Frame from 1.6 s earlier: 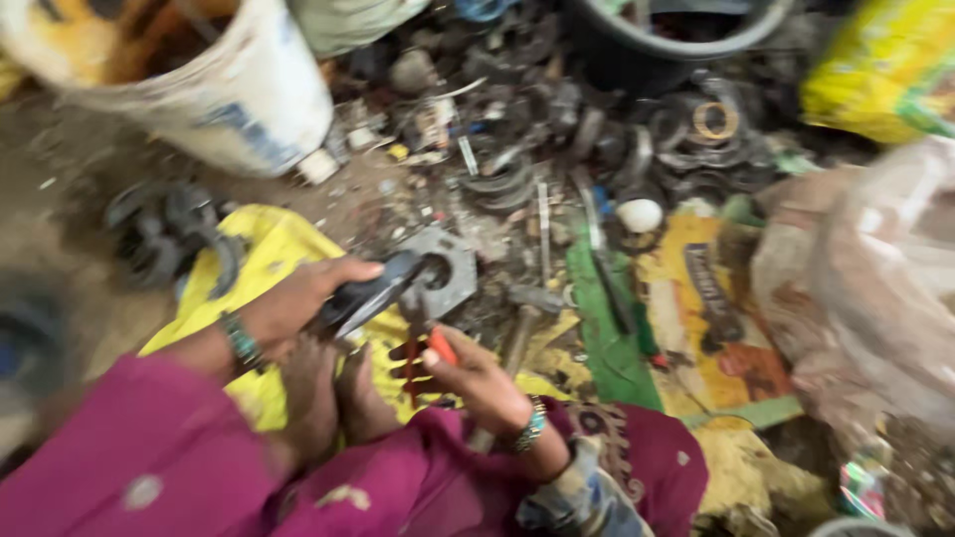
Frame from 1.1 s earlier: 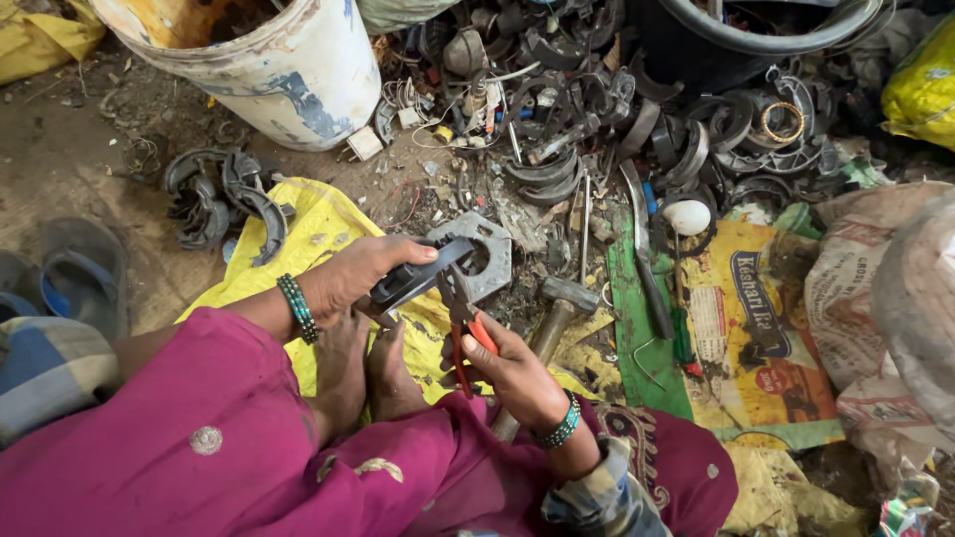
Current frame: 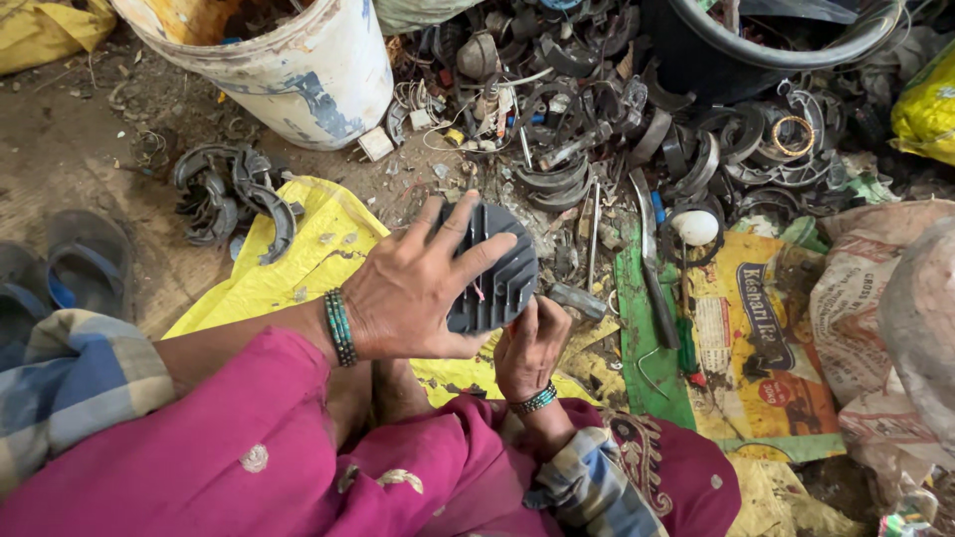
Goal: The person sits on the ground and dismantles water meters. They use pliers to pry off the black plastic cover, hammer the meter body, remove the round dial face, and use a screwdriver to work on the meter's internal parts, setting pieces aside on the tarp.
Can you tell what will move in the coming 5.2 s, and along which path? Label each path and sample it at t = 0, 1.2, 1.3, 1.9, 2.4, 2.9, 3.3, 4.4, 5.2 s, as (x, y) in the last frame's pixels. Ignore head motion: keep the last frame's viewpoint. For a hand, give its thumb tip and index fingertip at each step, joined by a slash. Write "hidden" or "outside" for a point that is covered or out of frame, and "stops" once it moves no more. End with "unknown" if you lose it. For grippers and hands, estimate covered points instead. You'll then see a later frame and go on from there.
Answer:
round black finned housing with white face: (486, 268) (448, 268) (453, 279) (474, 274) (475, 269) (471, 267) (474, 267) (456, 268) (451, 275)
red-handled pliers: hidden (496, 326) (498, 330) (512, 321) (516, 321) (532, 306) (508, 321) (484, 320) (499, 307)
left hand: (483, 339)/(507, 231) (426, 236)/(455, 236) (433, 239)/(468, 246) (463, 283)/(486, 248) (466, 283)/(487, 246) (467, 255)/(481, 237) (471, 275)/(488, 247) (465, 257)/(475, 244) (458, 263)/(466, 262)
right hand: (513, 316)/(529, 292) (496, 350)/(474, 327) (496, 353)/(475, 328) (509, 344)/(492, 321) (504, 339)/(512, 298) (516, 321)/(532, 278) (505, 344)/(491, 335) (481, 342)/(468, 325) (512, 325)/(506, 282)

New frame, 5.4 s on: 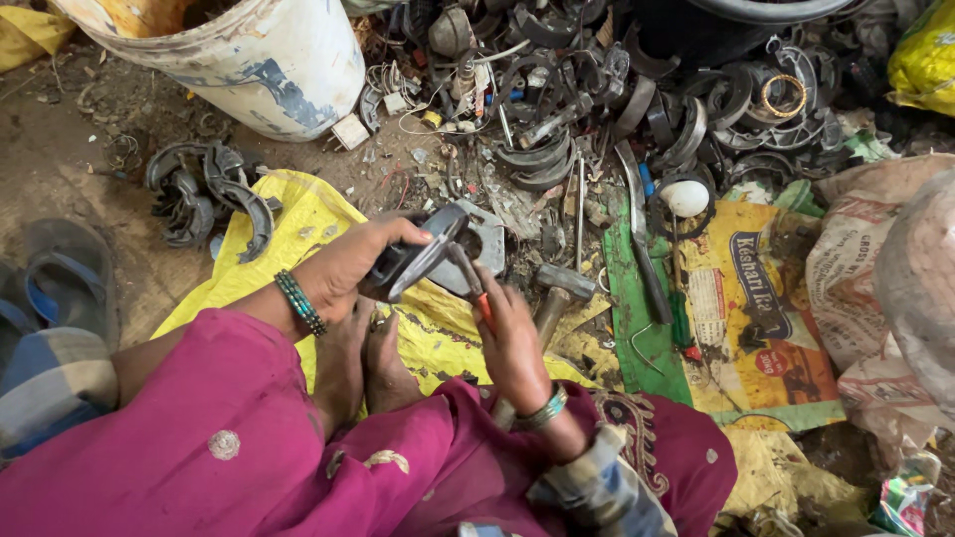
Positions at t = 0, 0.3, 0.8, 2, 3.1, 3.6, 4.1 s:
round black finned housing with white face: (419, 254) (422, 256) (420, 257) (466, 299) stops
red-handled pliers: (480, 297) (459, 305) (473, 291) (480, 364) stops
left hand: (421, 234)/(433, 242) (425, 248)/(439, 233) (426, 251)/(438, 245) (461, 312)/(476, 265) (468, 297)/(482, 275) stops
right hand: (473, 312)/(477, 274) (467, 330)/(448, 307) (481, 308)/(484, 266) (482, 308)/(481, 311) (470, 311)/(492, 290) (480, 305)/(494, 299) (485, 303)/(497, 296)

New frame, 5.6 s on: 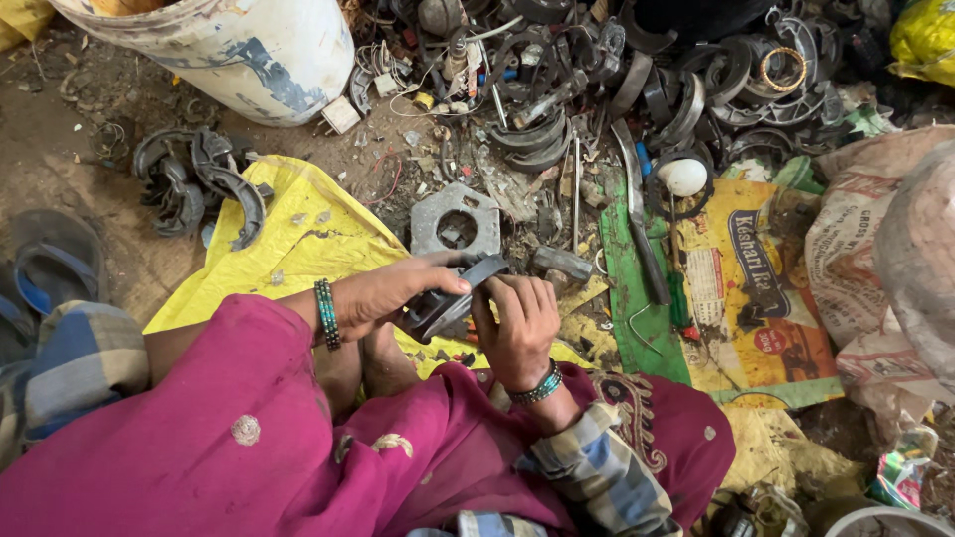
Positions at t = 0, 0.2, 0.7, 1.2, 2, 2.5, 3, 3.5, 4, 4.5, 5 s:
round black finned housing with white face: (455, 298) (463, 300) (460, 279) (457, 280) (454, 307) (426, 262) (392, 211) (391, 195) (379, 188) (401, 172) (416, 180)
red-handled pliers: (467, 333) (467, 333) (467, 333) (467, 333) (467, 333) (467, 333) (420, 318) (410, 286) (288, 126) (354, 170) (350, 174)
left hand: (465, 280)/(484, 265) (461, 273)/(487, 267) (450, 254)/(469, 273) (440, 226)/(466, 268) (445, 291)/(457, 284) (411, 250)/(413, 247) (379, 207)/(383, 203) (372, 199)/(379, 183) (370, 199)/(368, 176) (396, 198)/(377, 147) (411, 215)/(395, 153)
right hand: (480, 289)/(491, 281) (486, 283)/(499, 276) (515, 262)/(517, 249) (504, 269)/(501, 244) (490, 276)/(490, 250) (482, 286)/(487, 293) (477, 327)/(476, 317) (467, 309)/(484, 311) (515, 269)/(509, 246) (467, 302)/(450, 279) (464, 295)/(447, 285)

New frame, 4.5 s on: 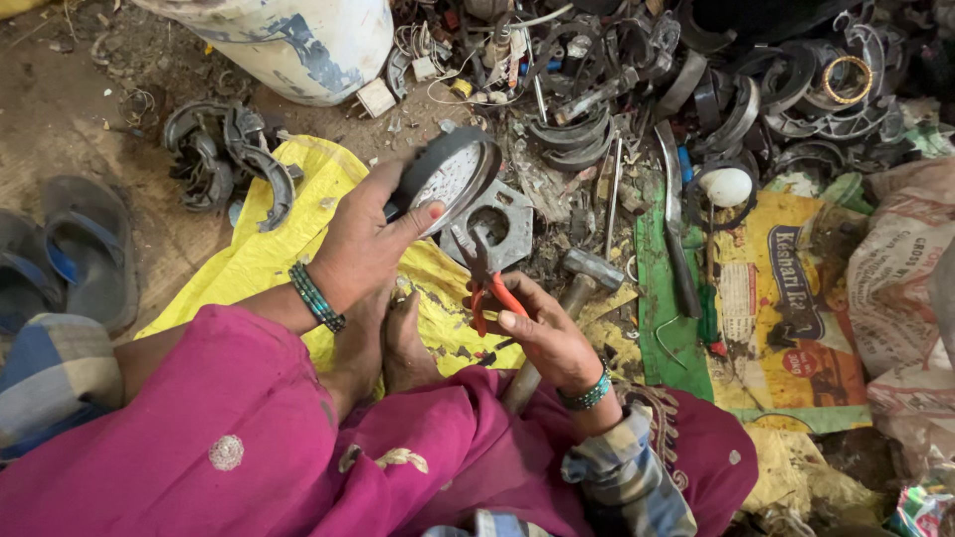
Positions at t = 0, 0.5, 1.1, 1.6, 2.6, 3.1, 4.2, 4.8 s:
round black finned housing with white face: (448, 180) (463, 191) (473, 206) (485, 220) (499, 220) (477, 246) (421, 270) (470, 264)
red-handled pliers: (486, 283) (504, 317) (508, 328) (548, 358) (557, 380) (559, 404) (559, 375) (591, 400)
left hand: (441, 208)/(425, 153) (456, 226)/(443, 161) (464, 239)/(460, 173) (475, 263)/(479, 189) (471, 289)/(490, 172) (478, 269)/(494, 213) (480, 250)/(428, 218) (431, 212)/(464, 286)
right hand: (503, 316)/(486, 289) (501, 308)/(481, 293) (484, 315)/(487, 297) (478, 342)/(476, 320) (506, 369)/(493, 334) (495, 373)/(496, 348) (484, 369)/(475, 339) (523, 379)/(509, 348)

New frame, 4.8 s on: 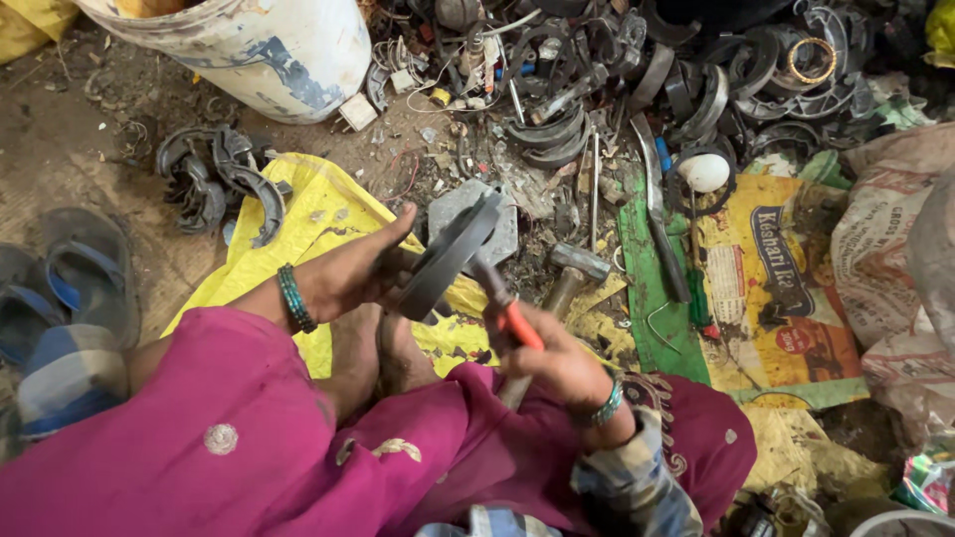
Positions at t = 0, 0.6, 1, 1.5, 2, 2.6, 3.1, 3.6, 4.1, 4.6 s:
round black finned housing with white face: (449, 257) (456, 227) (391, 320) (491, 198) (420, 288) (482, 197) (421, 278) (481, 197) (421, 275) (429, 232)
red-handled pliers: (504, 307) (497, 289) (465, 336) (507, 280) (488, 315) (503, 275) (489, 309) (500, 281) (491, 304) (501, 288)
left hand: (406, 207)/(446, 280) (367, 171)/(430, 261) (403, 185)/(470, 236) (371, 181)/(426, 160) (394, 186)/(457, 189) (434, 255)/(442, 172) (392, 188)/(446, 197) (374, 174)/(439, 178) (379, 176)/(449, 204) (387, 192)/(445, 210)
right hand: (510, 367)/(494, 337) (502, 344)/(486, 310) (487, 390)/(469, 364) (504, 330)/(497, 307) (507, 374)/(484, 345) (500, 333)/(492, 305) (505, 364)/(482, 329) (504, 334)/(492, 308) (510, 365)/(483, 334) (515, 354)/(492, 324)

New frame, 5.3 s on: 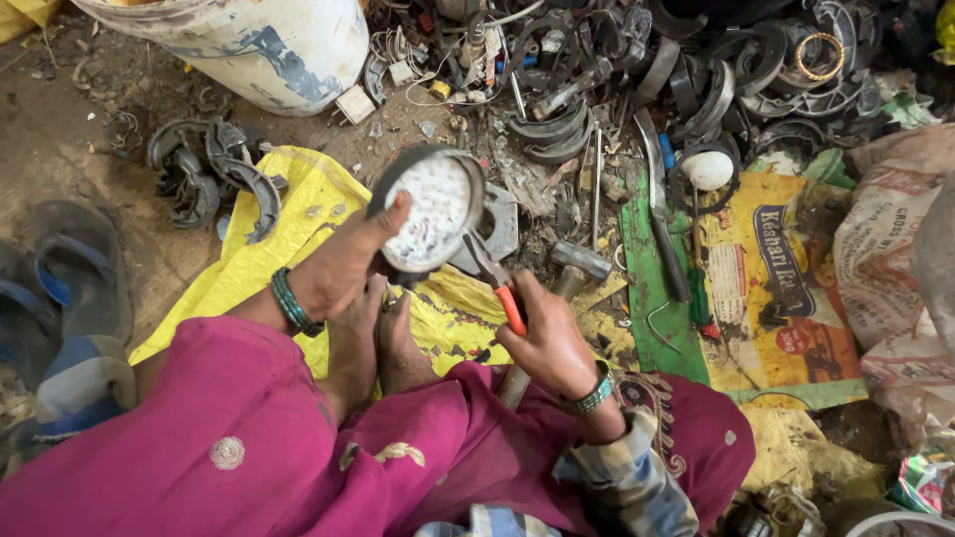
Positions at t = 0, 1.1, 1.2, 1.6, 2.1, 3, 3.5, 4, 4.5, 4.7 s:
round black finned housing with white face: (427, 210) (432, 235) (436, 237) (455, 220) (445, 211) stops
red-handled pliers: (503, 291) (688, 282) (687, 281) (667, 286) stops
wooden-handled hammer: (566, 289) (566, 289) (566, 289) (566, 289) (518, 288) (407, 235) (419, 238) (414, 240) (420, 235) (434, 230)
left hand: (397, 194)/(436, 199) (426, 271)/(431, 246) (432, 263)/(432, 247) (455, 238)/(448, 234) (451, 258)/(400, 184) (453, 259)/(405, 180) (453, 259)/(406, 179) (453, 261)/(410, 183) (454, 258)/(410, 179) (456, 268)/(415, 185)
right hand: (502, 326)/(516, 296) (680, 294)/(706, 266) (670, 300)/(697, 272) (639, 292)/(665, 271) (529, 322)/(530, 323) (480, 299)/(511, 279) (478, 298)/(503, 281) (473, 297)/(497, 275) (477, 296)/(502, 272) (483, 293)/(506, 275)

